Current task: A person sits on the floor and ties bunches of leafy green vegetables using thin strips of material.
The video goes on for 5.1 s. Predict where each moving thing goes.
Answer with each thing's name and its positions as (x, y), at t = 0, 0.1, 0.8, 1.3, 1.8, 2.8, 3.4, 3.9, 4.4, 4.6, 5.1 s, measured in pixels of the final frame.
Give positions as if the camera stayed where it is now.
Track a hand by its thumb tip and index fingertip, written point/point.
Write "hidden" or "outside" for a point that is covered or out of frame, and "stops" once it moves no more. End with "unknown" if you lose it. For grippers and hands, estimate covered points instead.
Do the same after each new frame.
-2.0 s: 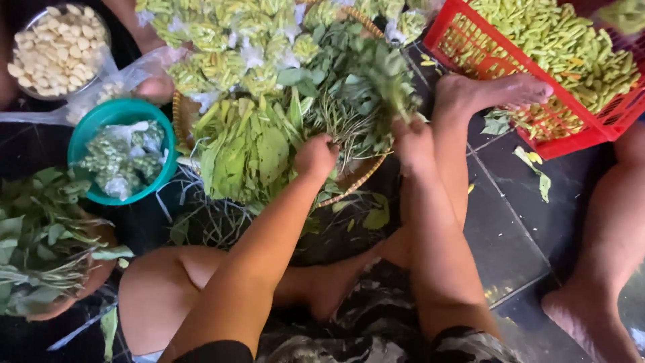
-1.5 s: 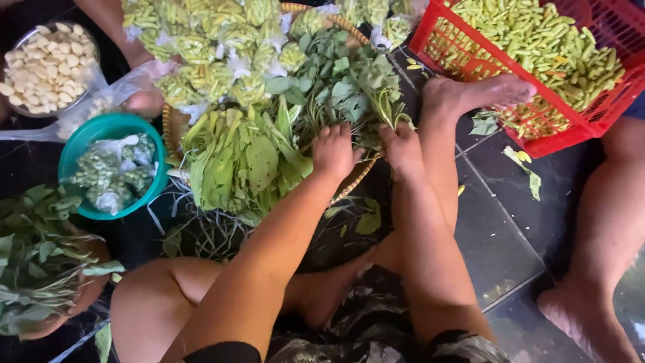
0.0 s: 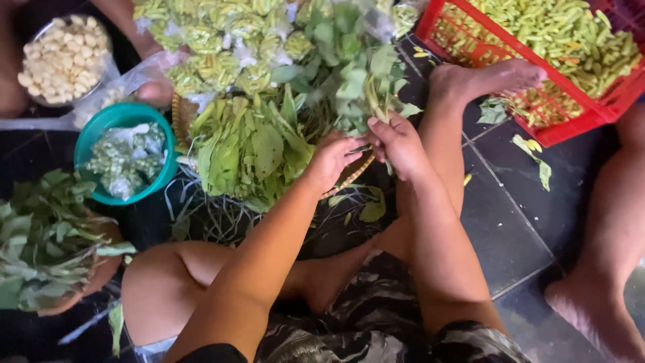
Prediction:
bunch of leafy greens: (371, 89) (363, 96) (392, 115) (391, 108) (427, 80) (155, 269) (161, 276) (181, 265) (161, 285) stops
thin pale tying strip: hidden hidden hidden hidden hidden hidden (181, 292) (210, 267) (186, 283) (171, 297) (177, 299)
left hand: (356, 133)/(350, 136) (343, 123)/(338, 123) (320, 223)/(312, 219) (304, 221)/(302, 220) (312, 155)/(306, 149) (198, 293)/(198, 293) (187, 296)/(181, 294) (208, 282)/(203, 279) (207, 288)/(202, 283) (198, 291)/(195, 286) (196, 288)/(192, 286)
right hand: (372, 116)/(376, 131) (359, 126)/(364, 147) (437, 120)/(414, 133) (422, 140)/(399, 144) (454, 114)/(434, 118) (190, 297)/(178, 280) (207, 311)/(202, 285) (228, 252)/(239, 241) (187, 304)/(181, 301) (183, 296)/(169, 296) (187, 299)/(182, 303)

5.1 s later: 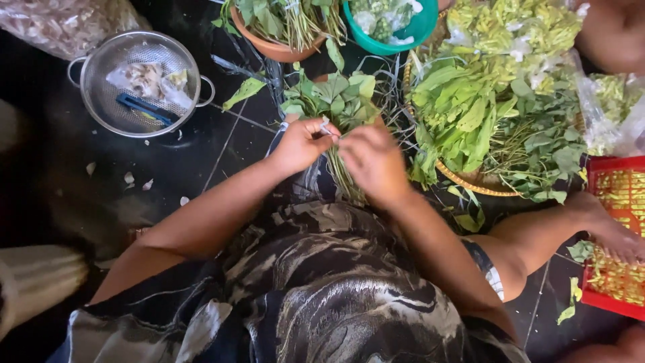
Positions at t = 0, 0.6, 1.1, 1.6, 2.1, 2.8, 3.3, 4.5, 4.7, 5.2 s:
thin pale tying strip: (329, 131) (338, 142) (330, 123) (336, 124) (337, 138) (348, 133) (345, 142) (339, 142) (340, 137) (339, 146)
left hand: (336, 141)/(337, 136) (338, 141)/(342, 138) (337, 140)/(338, 134) (338, 140)/(336, 136) (336, 139)/(338, 135) (343, 148)/(337, 139) (332, 139)/(334, 137) (335, 141)/(338, 137) (335, 145)/(340, 132) (334, 146)/(330, 114)
right hand: (346, 142)/(343, 141) (350, 137)/(347, 130) (339, 143)/(338, 144) (343, 143)/(344, 142) (353, 137)/(353, 134) (346, 142)/(349, 139) (351, 145)/(352, 139) (337, 150)/(344, 158) (344, 147)/(345, 146) (342, 145)/(345, 144)

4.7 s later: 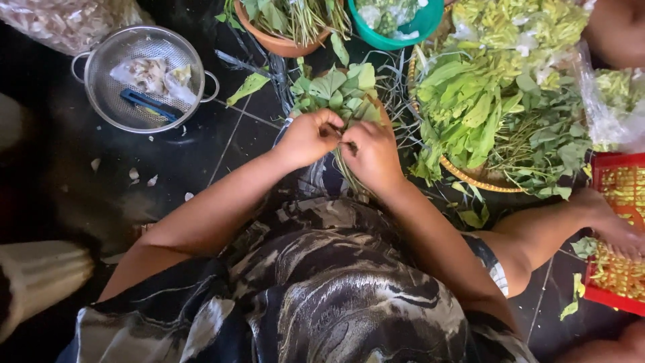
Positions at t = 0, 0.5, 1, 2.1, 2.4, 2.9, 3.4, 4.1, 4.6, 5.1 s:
bunch of leafy greens: (338, 103) (340, 110) (340, 110) outside outside outside outside stops
bunch of leafy greens: hidden hidden hidden hidden hidden hidden (531, 168) (573, 171) (571, 157) (541, 163)
left hand: (335, 142)/(340, 129) (335, 143)/(331, 111) (328, 143)/(327, 109) unknown
right hand: (344, 143)/(345, 143) (342, 141)/(346, 140) (344, 146)/(344, 145) (404, 162)/(404, 154) (411, 183)/(415, 172) (434, 192)/(436, 188) (487, 159)/(496, 187) (535, 189)/(532, 191) (534, 198)/(537, 200) (527, 206)/(521, 209)

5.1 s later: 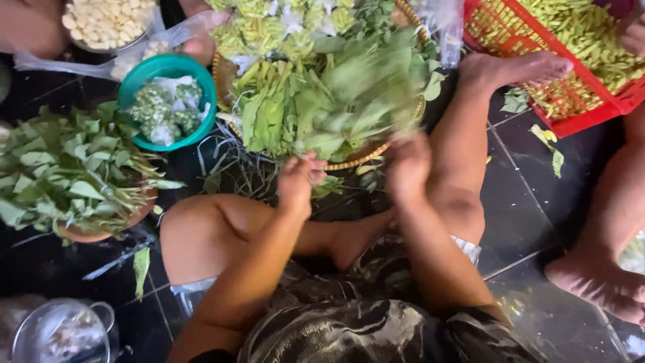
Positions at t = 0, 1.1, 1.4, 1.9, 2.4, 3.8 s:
bunch of leafy greens: (368, 96) (463, 105) (449, 98) (306, 111) (172, 224) (170, 237)
thin pale tying strip: hidden hidden hidden (246, 219) (203, 255) (212, 249)
left hand: (305, 161)/(313, 158) (347, 195)/(346, 194) (358, 194)/(355, 194) (212, 237)/(213, 231) (198, 258)/(196, 254) (215, 256)/(207, 250)
right hand: (398, 135)/(396, 144) (475, 134)/(459, 128) (465, 132)/(444, 142) (322, 143)/(316, 154) (205, 254)/(214, 245) (218, 248)/(217, 242)

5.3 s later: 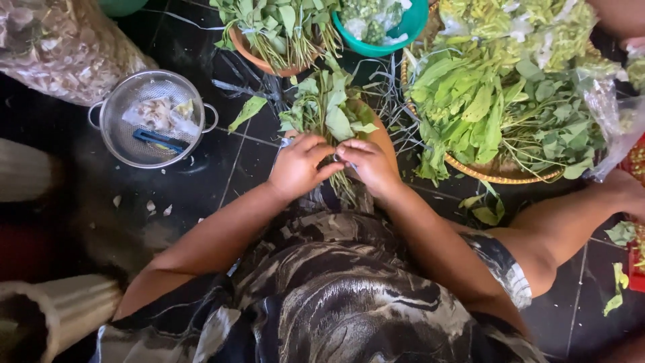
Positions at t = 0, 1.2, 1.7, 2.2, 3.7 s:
thin pale tying strip: (338, 156) (340, 152) (333, 143) (334, 147) (336, 147)
left hand: (339, 162)/(332, 149) (335, 152)/(334, 148) (341, 154)/(338, 153) (334, 155)/(323, 135) (328, 154)/(322, 153)
right hand: (338, 150)/(335, 153) (345, 154)/(348, 152) (339, 143)/(338, 133) (335, 149)/(337, 144) (351, 150)/(350, 147)

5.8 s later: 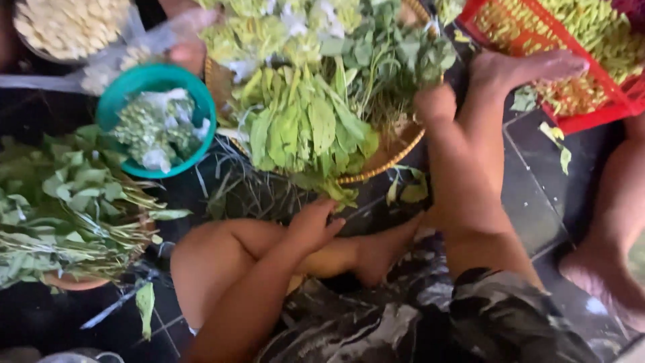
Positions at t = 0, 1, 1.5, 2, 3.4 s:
bunch of leafy greens: (423, 61) (495, 26) (401, 65) (457, 82) (463, 134)
left hand: (343, 225)/(339, 208) (347, 234)/(341, 213) (342, 229)/(339, 215) (338, 231)/(333, 215) (394, 173)/(388, 177)
right hand: (429, 87)/(436, 49) (460, 52)/(457, 56) (372, 93)/(378, 98) (439, 107)/(443, 99) (476, 151)/(477, 148)

